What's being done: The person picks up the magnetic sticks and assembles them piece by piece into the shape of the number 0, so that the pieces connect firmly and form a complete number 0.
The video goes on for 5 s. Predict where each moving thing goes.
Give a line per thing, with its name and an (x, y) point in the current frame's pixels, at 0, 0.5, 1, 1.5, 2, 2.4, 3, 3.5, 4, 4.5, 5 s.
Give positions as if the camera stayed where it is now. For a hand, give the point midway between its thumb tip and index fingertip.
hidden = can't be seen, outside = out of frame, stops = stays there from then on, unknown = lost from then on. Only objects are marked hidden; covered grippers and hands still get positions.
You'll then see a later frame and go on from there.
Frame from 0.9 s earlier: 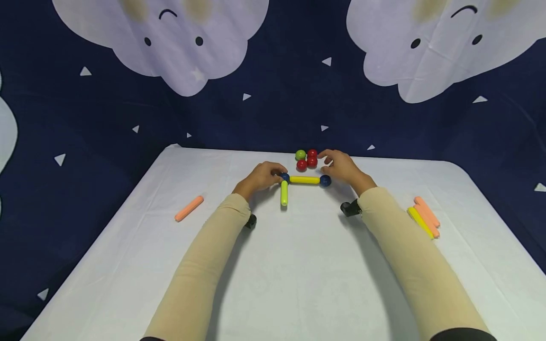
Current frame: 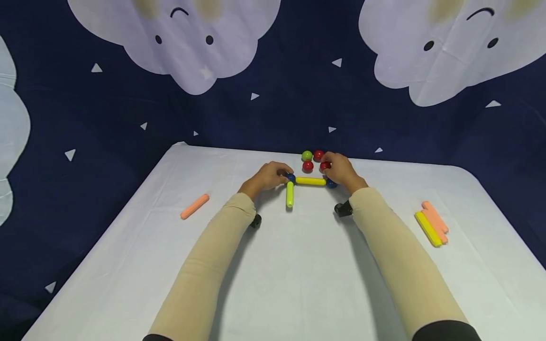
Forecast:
red magnetic ball: (324, 167) (328, 164) (327, 166) (315, 188) (297, 212) (292, 215) stops
right hand: (324, 166) (329, 163) (327, 166) (314, 189) (296, 215) (292, 218) (289, 216) (288, 217) (289, 217) (294, 212) (309, 196)

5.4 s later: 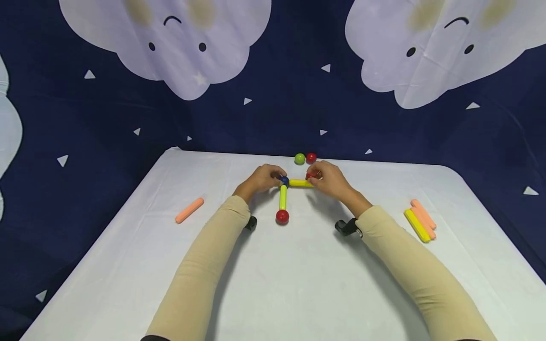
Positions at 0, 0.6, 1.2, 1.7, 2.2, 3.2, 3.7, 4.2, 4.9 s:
peach magnetic stick: (189, 210) (189, 210) (189, 210) (188, 211) (186, 215) (255, 243) (272, 242) (277, 242) (282, 238)
left hand: (285, 180) (264, 174) (211, 190) (195, 203) (196, 206) (263, 229) (277, 229) (281, 230) (283, 227)
right hand: (309, 178) (293, 177) (285, 182) stops

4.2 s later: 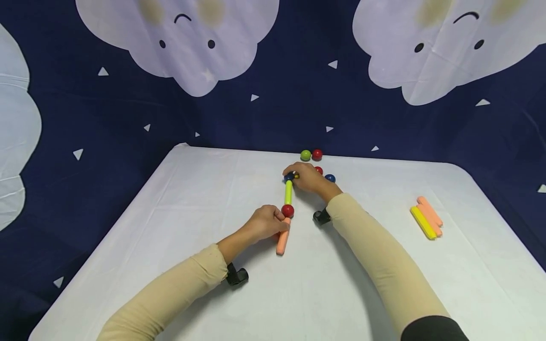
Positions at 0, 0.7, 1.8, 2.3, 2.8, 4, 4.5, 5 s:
red magnetic ball: (318, 170) (318, 170) (318, 170) (318, 170) (318, 170) (318, 167) (322, 170) (318, 186)
peach magnetic stick: (283, 236) (288, 232) (289, 232) (291, 228) stops
left hand: (287, 225) (289, 222) (286, 219) (274, 205) (287, 207) (295, 210) (295, 207) (294, 205)
right hand: (290, 177) (290, 177) (294, 174) (323, 171) (320, 168) (317, 166) (320, 170) (316, 186)

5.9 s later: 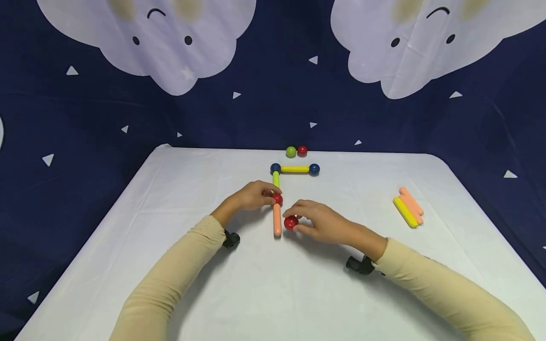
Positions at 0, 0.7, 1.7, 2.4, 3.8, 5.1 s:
red magnetic ball: (291, 223) (281, 244) (278, 242) (277, 233) stops
left hand: (279, 198) (279, 197) (279, 197) (278, 191) (274, 188) (276, 222)
right hand: (289, 225) (279, 246) (278, 244) (276, 236) (321, 208) (402, 206)

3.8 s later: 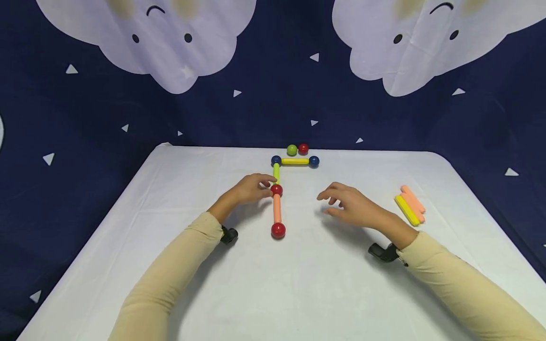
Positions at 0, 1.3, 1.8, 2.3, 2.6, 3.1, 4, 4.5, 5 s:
yellow magnetic stick: (407, 210) (405, 209) (401, 209) (391, 209) (379, 209) (353, 215) (308, 228) (306, 227) (301, 231)
left hand: (275, 187) (276, 221) (279, 231) stops
right hand: (322, 207) (404, 205) (400, 208) (391, 207) (378, 208) (350, 213) (304, 227) (302, 227) (296, 231)

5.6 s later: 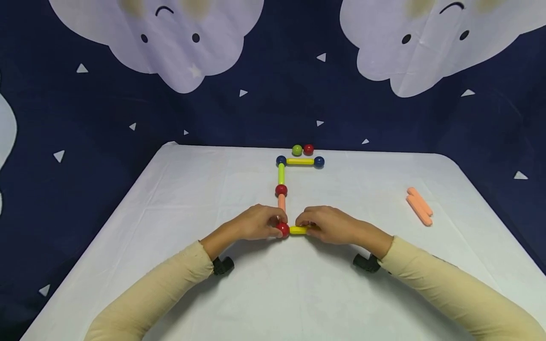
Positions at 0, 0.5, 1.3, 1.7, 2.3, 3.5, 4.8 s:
red magnetic ball: (308, 150) (308, 150) (308, 150) (308, 150) (308, 150) (312, 149) (341, 191)
right hand: (301, 230) (334, 211) (341, 181) (330, 159) (314, 147) (314, 147) (339, 194)

